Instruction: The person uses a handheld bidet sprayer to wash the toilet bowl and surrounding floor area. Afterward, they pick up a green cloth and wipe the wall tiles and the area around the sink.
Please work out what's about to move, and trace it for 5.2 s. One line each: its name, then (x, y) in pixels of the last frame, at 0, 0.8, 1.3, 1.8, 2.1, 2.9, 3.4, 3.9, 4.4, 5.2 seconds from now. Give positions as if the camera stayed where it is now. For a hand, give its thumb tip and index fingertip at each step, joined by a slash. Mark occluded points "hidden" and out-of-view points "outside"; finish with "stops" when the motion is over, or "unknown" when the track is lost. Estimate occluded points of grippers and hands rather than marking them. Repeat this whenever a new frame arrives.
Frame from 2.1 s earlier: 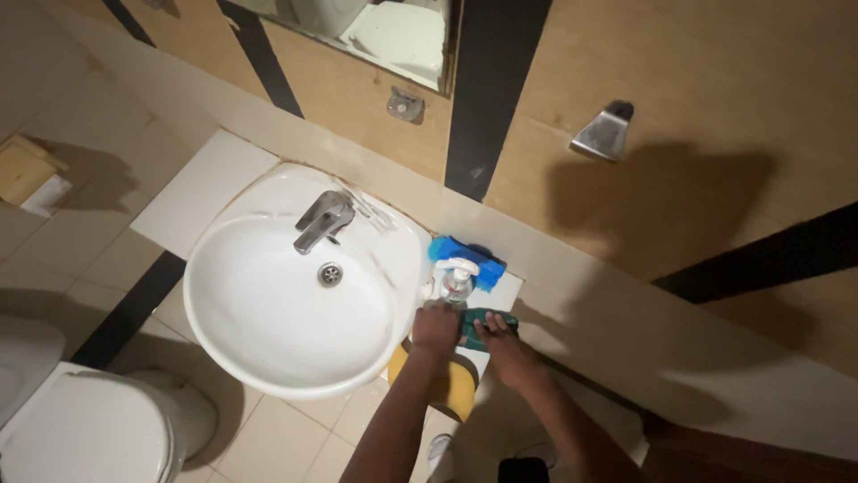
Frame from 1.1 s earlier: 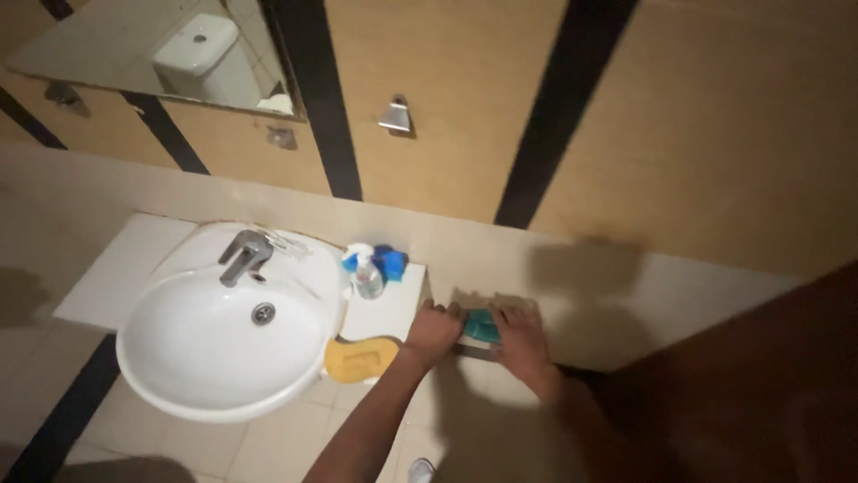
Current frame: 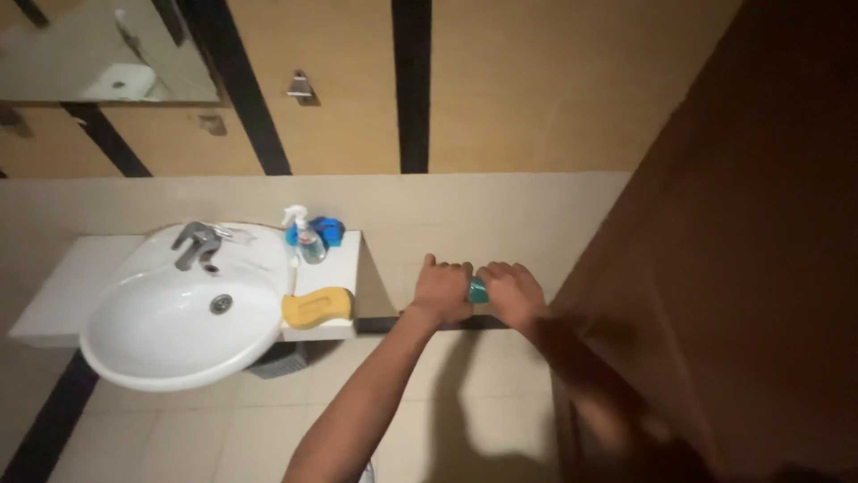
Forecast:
green cloth: (479, 290) (490, 279) (487, 270) (501, 262) (505, 258) (503, 251) (499, 251) (503, 254) (500, 258) (495, 264)
left hand: (460, 300)/(461, 285) (466, 283)/(485, 253) (461, 262)/(465, 256) (471, 278)/(479, 268) (479, 274)/(484, 265) (491, 258)/(502, 232) (482, 256)/(487, 240) (488, 266)/(491, 259) (484, 267)/(490, 251) (476, 274)/(481, 259)
right hand: (492, 296)/(487, 284) (500, 295)/(494, 259) (500, 288)/(500, 266) (525, 262)/(518, 255) (527, 255)/(521, 248) (517, 267)/(509, 238) (515, 264)/(514, 247) (526, 258)/(520, 249) (505, 267)/(504, 244) (507, 262)/(505, 254)

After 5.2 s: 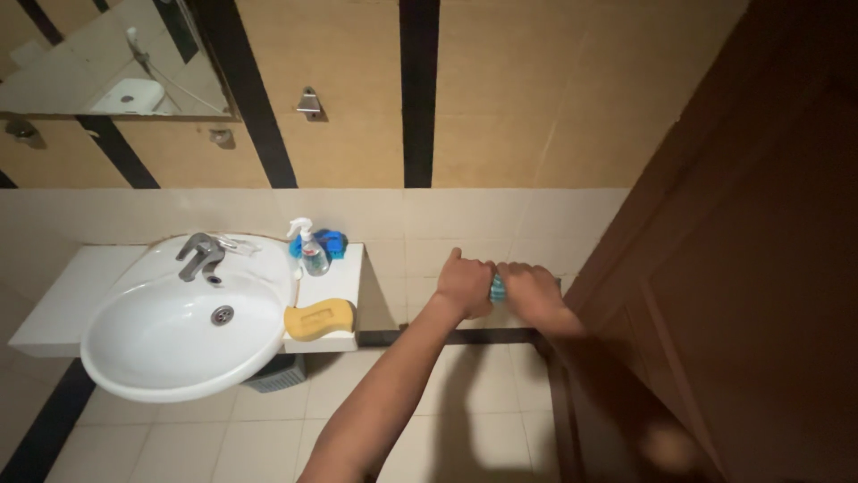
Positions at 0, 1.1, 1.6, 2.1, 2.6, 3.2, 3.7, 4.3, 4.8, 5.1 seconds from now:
green cloth: (497, 288) (486, 303) (495, 306) (499, 300) (503, 294) (511, 285) (503, 286) (503, 288) (509, 285) (512, 277)
left hand: (479, 298)/(483, 283) (473, 294)/(473, 291) (484, 323)/(486, 261) (481, 287)/(506, 255) (479, 297)/(504, 253) (504, 307)/(500, 235) (494, 280)/(514, 241) (495, 279)/(520, 249) (487, 298)/(507, 254) (493, 280)/(512, 250)
right hand: (509, 286)/(506, 278) (492, 318)/(491, 289) (507, 303)/(503, 297) (498, 309)/(501, 304) (512, 309)/(510, 276) (527, 285)/(511, 259) (518, 295)/(514, 280) (513, 302)/(514, 280) (528, 302)/(529, 273) (524, 295)/(522, 259)

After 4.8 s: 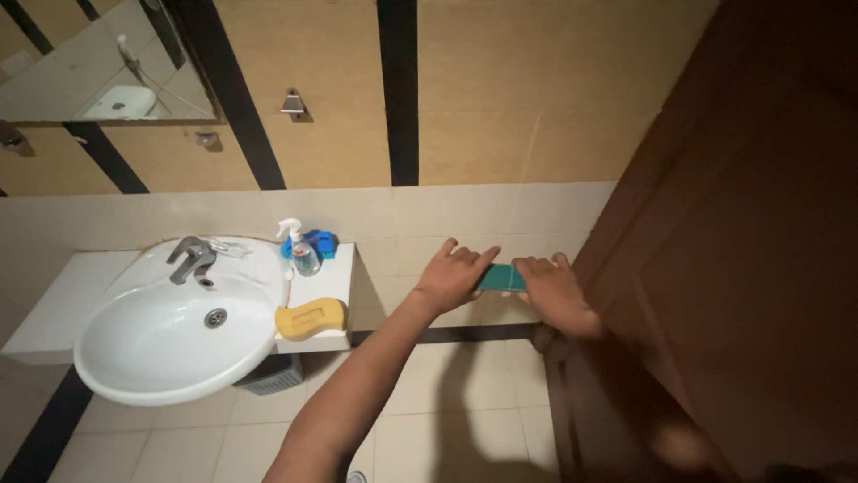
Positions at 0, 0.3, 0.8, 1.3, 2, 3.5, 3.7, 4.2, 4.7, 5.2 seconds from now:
green cloth: (499, 278) (502, 270) (476, 265) (463, 265) (461, 267) (290, 132) (295, 94) outside (281, 29) (283, 76)
left hand: (478, 291)/(496, 247) (482, 273)/(501, 242) (465, 274)/(460, 257) (441, 266)/(441, 256) (442, 256)/(443, 255) (282, 133)/(284, 118) (277, 109)/(259, 61) outside (264, 54)/(256, 20) (270, 98)/(265, 76)
right hand: (519, 294)/(519, 266) (514, 288)/(512, 252) (489, 274)/(481, 246) (486, 261)/(474, 246) (466, 278)/(460, 244) (307, 146)/(278, 124) (319, 111)/(284, 98) outside (290, 48)/(272, 22) (293, 83)/(278, 63)

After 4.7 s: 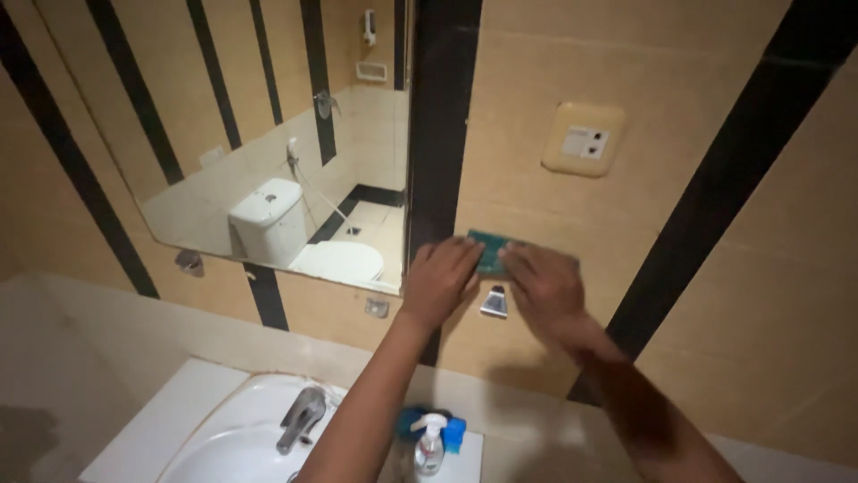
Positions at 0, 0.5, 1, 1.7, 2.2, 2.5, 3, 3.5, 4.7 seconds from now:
green cloth: (507, 258) (484, 296) (546, 288) (544, 231) (506, 305) (504, 314) (492, 317) (496, 341) (497, 320)
left hand: (474, 276)/(480, 243) (459, 315)/(461, 289) (507, 309)/(510, 277) (512, 250)/(526, 214) (480, 324)/(484, 295) (477, 331)/(484, 297) (472, 336)/(475, 304) (467, 353)/(475, 332) (462, 336)/(479, 313)
right hand: (511, 280)/(502, 254) (497, 311)/(485, 285) (544, 305)/(533, 283) (557, 258)/(547, 224) (515, 322)/(506, 294) (514, 333)/(502, 300) (503, 332)/(493, 306) (499, 354)/(494, 338) (512, 342)/(500, 317)

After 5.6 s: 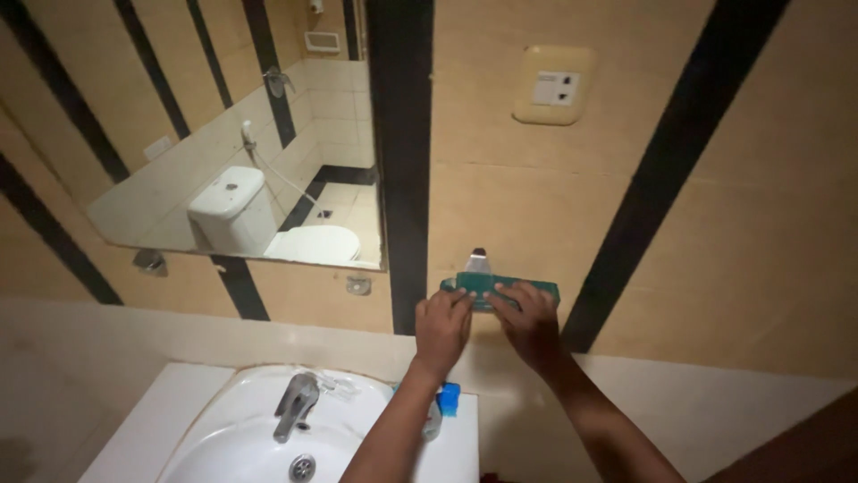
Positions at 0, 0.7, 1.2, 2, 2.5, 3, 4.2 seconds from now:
green cloth: (499, 293) (616, 210) (540, 328) (534, 315) (574, 305) (686, 183) (610, 264)
left hand: (470, 309)/(472, 295) (569, 224)/(587, 201) (508, 343)/(518, 325) (458, 321)/(467, 291) (490, 288)/(492, 275) (549, 247)/(565, 214) (547, 249)/(565, 216)
right hand: (498, 311)/(489, 294) (624, 230)/(616, 199) (541, 335)/(526, 328) (521, 333)/(515, 328) (578, 320)/(563, 297) (717, 209)/(707, 172) (619, 281)/(600, 252)

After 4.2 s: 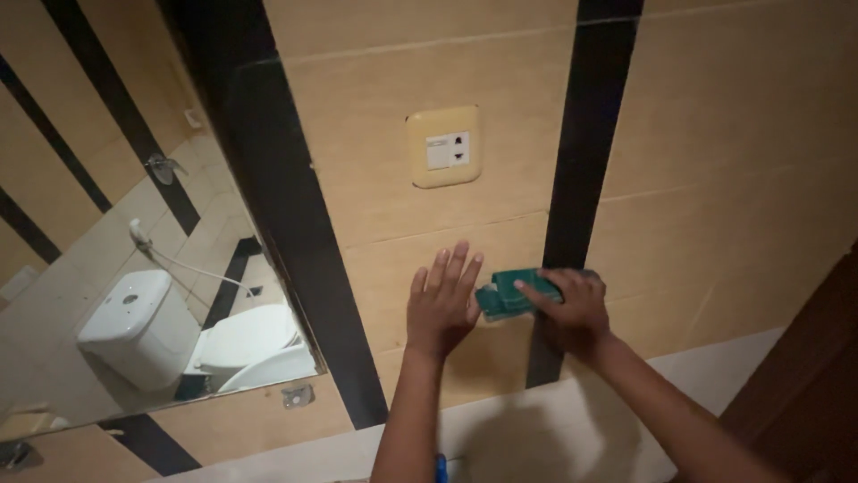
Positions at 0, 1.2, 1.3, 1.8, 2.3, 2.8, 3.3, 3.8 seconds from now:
green cloth: (531, 293) (574, 256) (583, 240) (578, 111) (568, 191) (537, 279) (535, 263) (517, 286)
left hand: (468, 290)/(477, 255) (486, 282)/(488, 246) (510, 280)/(505, 236) (548, 149)/(552, 90) (531, 230)/(527, 191) (504, 318)/(508, 283) (462, 342)/(458, 311) (453, 316)/(458, 286)
right hand: (544, 306)/(518, 283) (591, 269)/(551, 247) (597, 252)/(558, 232) (590, 149)/(569, 90) (567, 216)/(546, 180) (548, 292)/(521, 268) (560, 292)/(532, 256) (541, 301)/(512, 283)

